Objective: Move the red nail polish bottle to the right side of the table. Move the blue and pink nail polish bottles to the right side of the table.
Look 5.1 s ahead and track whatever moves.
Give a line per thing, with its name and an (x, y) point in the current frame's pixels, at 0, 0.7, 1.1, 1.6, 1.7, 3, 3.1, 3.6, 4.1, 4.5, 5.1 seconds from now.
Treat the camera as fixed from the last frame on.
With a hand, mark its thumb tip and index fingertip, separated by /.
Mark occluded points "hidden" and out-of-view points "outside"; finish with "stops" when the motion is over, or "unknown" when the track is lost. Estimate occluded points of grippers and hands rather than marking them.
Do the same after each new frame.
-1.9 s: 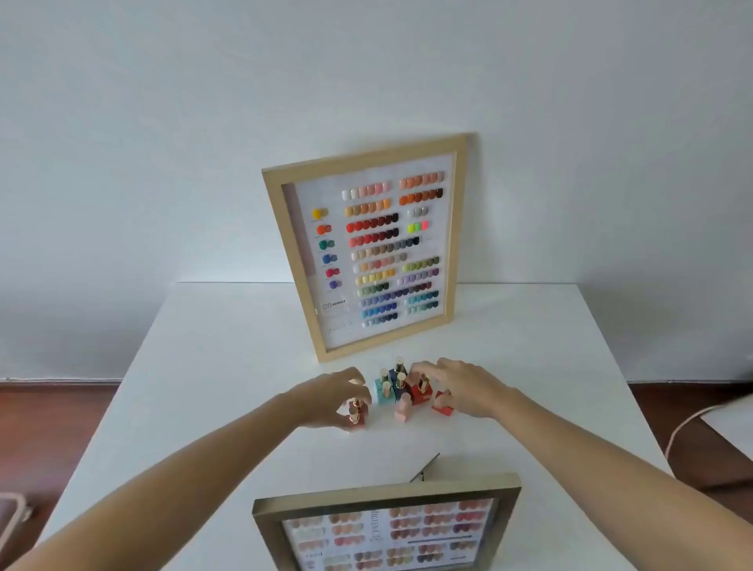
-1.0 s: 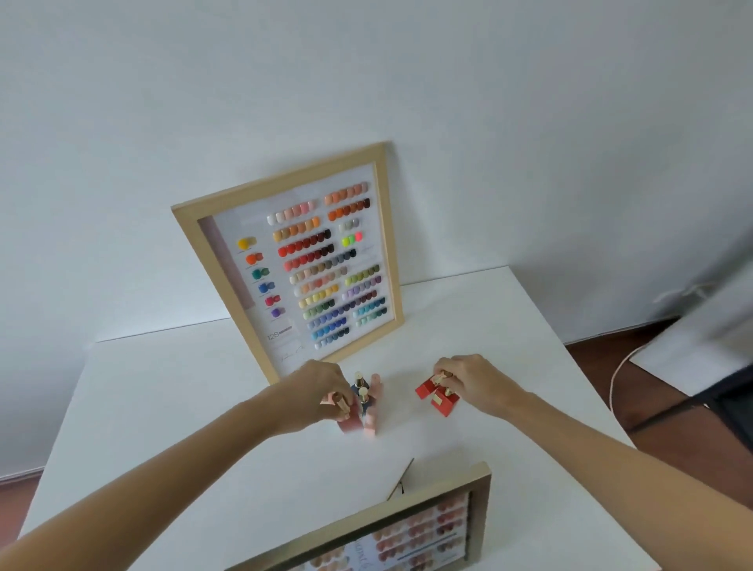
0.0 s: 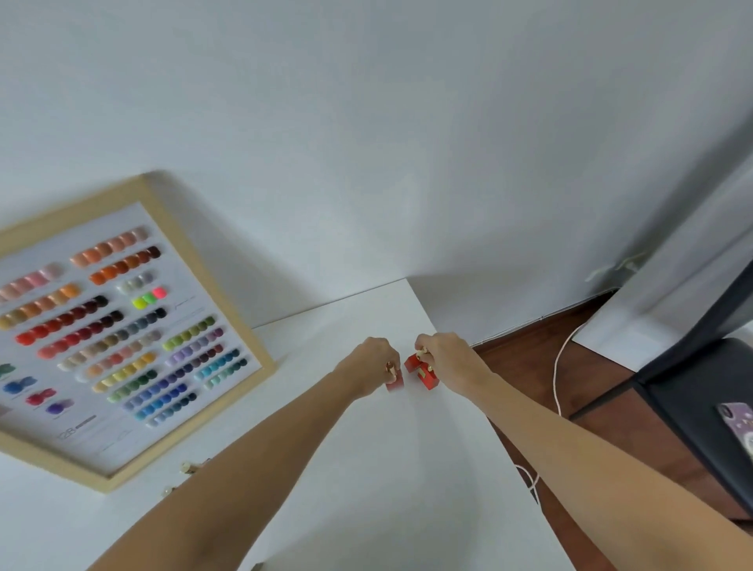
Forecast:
turquoise nail polish bottles: (186, 507) (186, 507) (186, 507) (186, 507) (184, 502) (253, 425) (288, 423) (392, 417) (408, 405) stops
navy blue nail polish bottle: (206, 470) (206, 470) (206, 470) (206, 470) (206, 470) (324, 412) (356, 407) (432, 400) (426, 392) stops
pale pink nail polish bottle: (223, 469) (223, 469) (223, 469) (223, 469) (223, 469) (339, 427) (371, 423) (443, 415) (437, 406) (437, 404) (441, 400)
left hand: (389, 374)/(397, 369) (391, 374)/(404, 341) (283, 393)/(290, 350) (155, 521)/(171, 484) (163, 526)/(178, 492) (235, 426)/(244, 414) (272, 421)/(283, 410) (390, 415)/(395, 408) (409, 401)/(413, 396) (410, 404)/(419, 393) (278, 419)/(292, 404)
right hand: (424, 350)/(424, 350) (420, 354)/(413, 336) (355, 370)/(351, 356) (219, 467)/(204, 455) (209, 471)/(196, 454) (334, 411)/(325, 408) (369, 407)/(360, 405) (449, 402)/(441, 393) (440, 396)/(436, 387) (438, 394)/(424, 377) (369, 407)/(359, 395)

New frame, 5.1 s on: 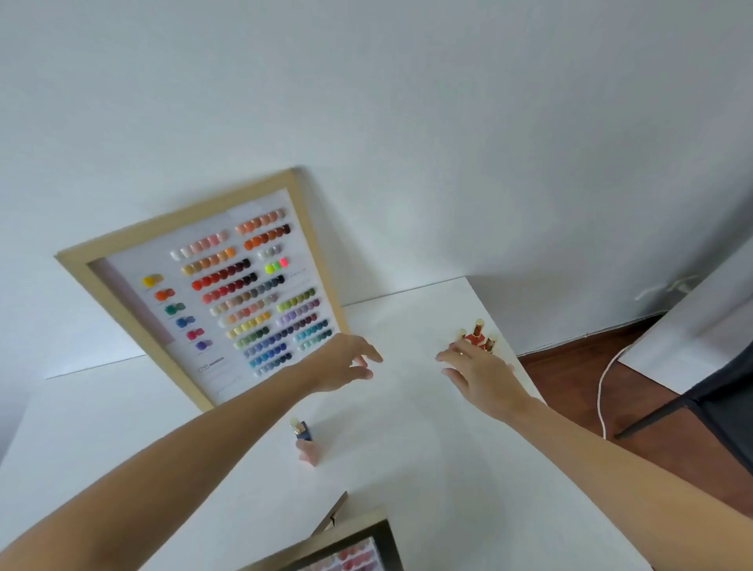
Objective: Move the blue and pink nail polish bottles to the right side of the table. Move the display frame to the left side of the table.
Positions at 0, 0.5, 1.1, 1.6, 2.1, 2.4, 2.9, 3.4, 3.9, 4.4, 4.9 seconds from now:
navy blue nail polish bottle: (302, 433) (302, 433) (284, 435) (351, 397) (453, 403) (468, 402) stops
pale pink nail polish bottle: (308, 452) (308, 452) (303, 456) (387, 419) (487, 401) (499, 397) (500, 396) (492, 430) (479, 484) stops
small gold frame with nude nail swatches: (341, 551) (341, 551) (341, 551) (341, 551) (341, 551) (341, 551) (341, 551) (341, 551) (341, 551) (316, 544) (230, 558)
left hand: (370, 371)/(380, 361) (288, 433)/(304, 421) (270, 424)/(279, 417) (344, 383)/(350, 378) (454, 388)/(458, 383) (471, 386)/(473, 385) (474, 393)/(474, 378) (382, 415)/(388, 384) outside/(109, 558) outside outside
right hand: (447, 368)/(437, 358) (333, 430)/(324, 419) (313, 441)/(304, 443) (396, 406)/(394, 404) (495, 390)/(493, 386) (503, 386)/(501, 385) (498, 388)/(494, 378) (486, 433)/(478, 412) outside/(395, 531) outside/(379, 537) (299, 565)/(273, 520)

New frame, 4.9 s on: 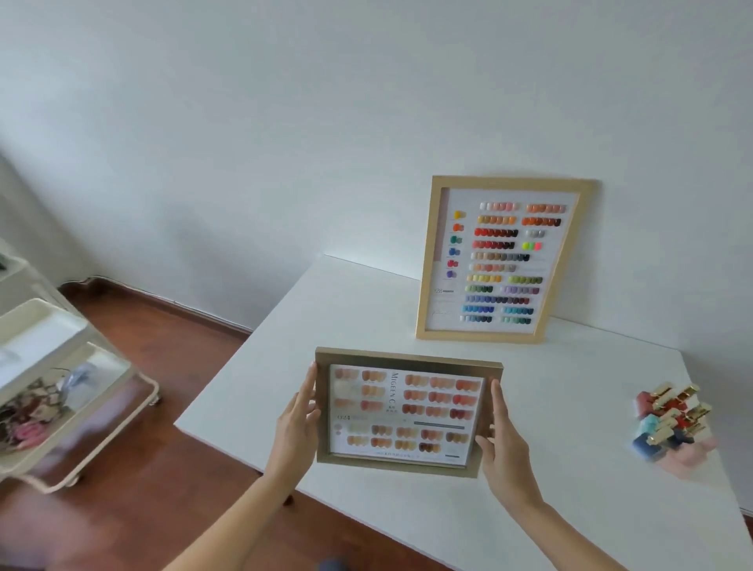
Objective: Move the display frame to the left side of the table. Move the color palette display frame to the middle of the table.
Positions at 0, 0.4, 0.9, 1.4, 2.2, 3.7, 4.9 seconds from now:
small gold frame with nude nail swatches: (405, 413) (315, 336) (298, 326) (307, 340) (298, 330) stops
large wooden frame with colorful nail palette: (498, 260) (498, 260) (498, 260) (498, 260) (498, 260) (489, 254) (495, 244)
left hand: (319, 411)/(312, 364) (228, 338)/(219, 290) (217, 327)/(207, 288) (225, 344)/(213, 306) (248, 326)/(202, 290) (422, 274)/(430, 233) (445, 259)/(453, 216)
right hand: (478, 434)/(497, 383) (369, 338)/(376, 286) (343, 318)/(345, 274) (354, 332)/(357, 288) (373, 328)/(378, 279) (553, 284)/(570, 239) (572, 288)/(594, 245)

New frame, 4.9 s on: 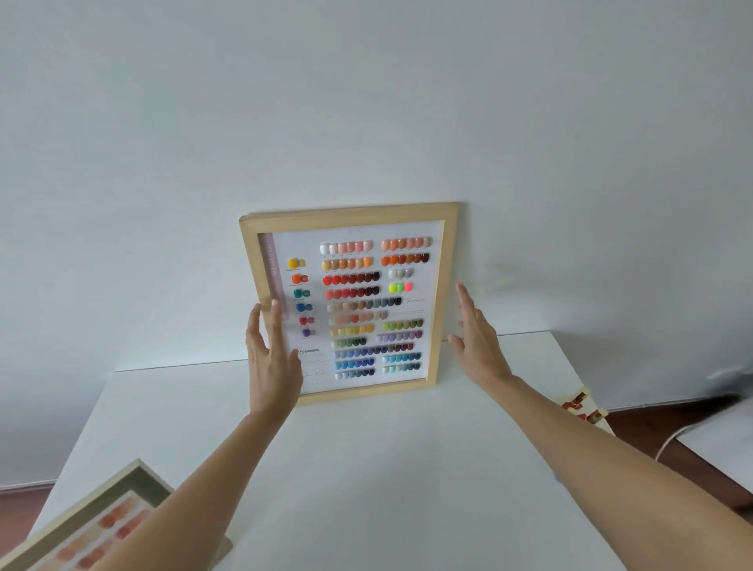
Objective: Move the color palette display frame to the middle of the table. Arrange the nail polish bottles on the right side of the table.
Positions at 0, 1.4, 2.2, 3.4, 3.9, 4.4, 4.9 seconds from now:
bright red nail polish bottles: (586, 412) (593, 418) (582, 411) (544, 335) (553, 333) stops
dusky rose nail polish bottles: hidden (567, 421) (559, 415) (529, 336) (539, 334) stops
left hand: (290, 353)/(277, 299) (573, 418)/(579, 409) (557, 407)/(566, 405) (523, 332)/(535, 324) (536, 335)/(544, 318) (569, 439)/(589, 434) (586, 451)/(591, 446)
right hand: (453, 334)/(461, 282) (596, 414)/(593, 407) (582, 397)/(575, 387) (553, 324)/(544, 318) (569, 326)/(560, 315) (646, 422)/(631, 427) (627, 457)/(613, 454)

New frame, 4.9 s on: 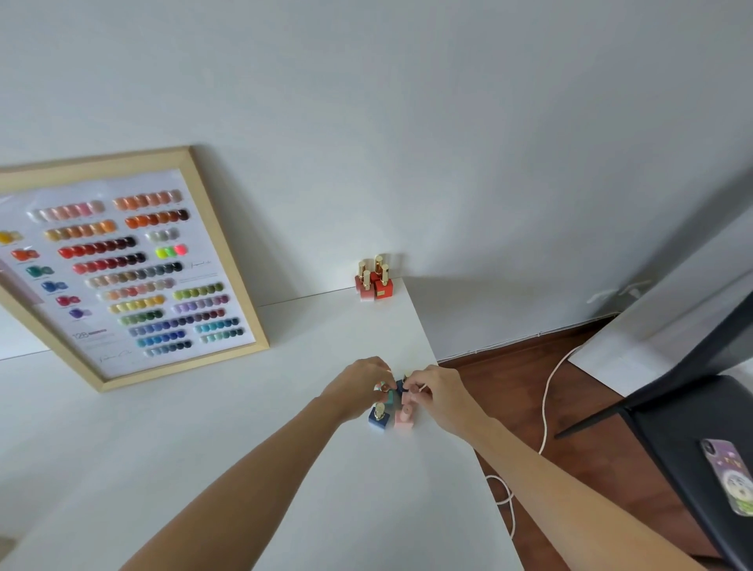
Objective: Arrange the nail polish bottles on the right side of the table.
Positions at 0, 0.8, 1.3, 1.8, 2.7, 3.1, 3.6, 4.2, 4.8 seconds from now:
turquoise nail polish bottles: (389, 399) (377, 395) (336, 344) (328, 306) (341, 301) (338, 291) stops
navy blue nail polish bottle: (402, 385) (402, 385) (402, 385) (402, 385) (402, 385) (402, 385) (405, 383) (382, 375) (333, 319)
navy blue nail polish bottle: (379, 417) (379, 417) (379, 417) (379, 417) (379, 417) (379, 417) (378, 418) (345, 374) (321, 306)
pale pink nail polish bottle: (409, 399) (405, 403) (377, 348) (346, 289) (348, 283) (351, 276) stops
pale pink nail polish bottle: (404, 418) (403, 419) (382, 362) (350, 300) (353, 300) (355, 291) stops
left hand: (386, 393)/(394, 387) (367, 386)/(379, 381) (324, 338)/(333, 328) (317, 297)/(325, 289) (331, 288)/(346, 281) (341, 305)/(353, 293) (376, 423)/(389, 407) (340, 371)/(345, 365) (316, 302)/(319, 295)
right hand: (418, 393)/(408, 392) (411, 394)/(404, 398) (398, 327)/(385, 326) (363, 276)/(353, 277) (355, 280)/(350, 280) (368, 275)/(356, 279) (418, 386)/(394, 370) (391, 362)/(384, 360) (343, 307)/(339, 305)

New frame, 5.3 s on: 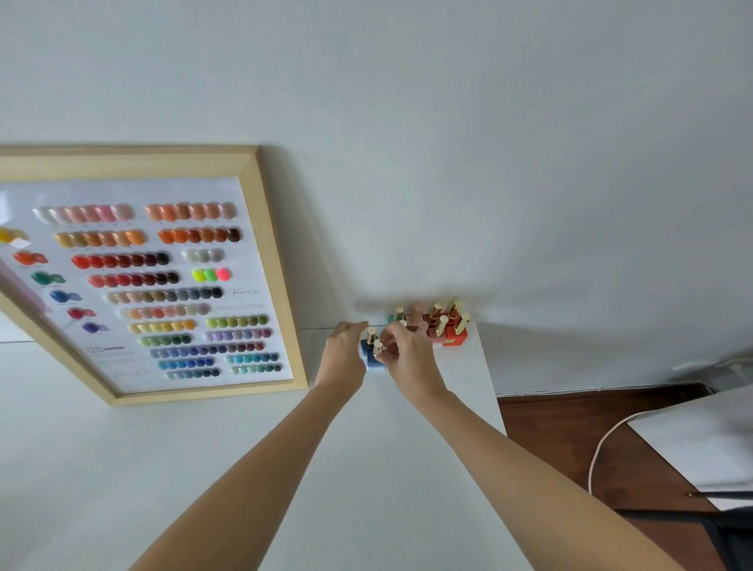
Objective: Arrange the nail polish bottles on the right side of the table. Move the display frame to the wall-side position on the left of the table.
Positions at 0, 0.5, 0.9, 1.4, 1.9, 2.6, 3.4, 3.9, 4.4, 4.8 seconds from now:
navy blue nail polish bottle: (375, 357) (375, 346) (381, 334) stops
navy blue nail polish bottle: (368, 344) (371, 333) (379, 320) stops
left hand: (346, 358)/(365, 326) (385, 355)/(368, 345) (401, 346)/(384, 338) (400, 345)/(383, 337) (381, 374)/(353, 350) outside outside outside outside outside
right hand: (386, 352)/(386, 345) (433, 361)/(468, 327) (417, 334)/(449, 324) (429, 338)/(449, 330) (453, 375)/(469, 357) (234, 497)/(249, 434) outside outside outside outside

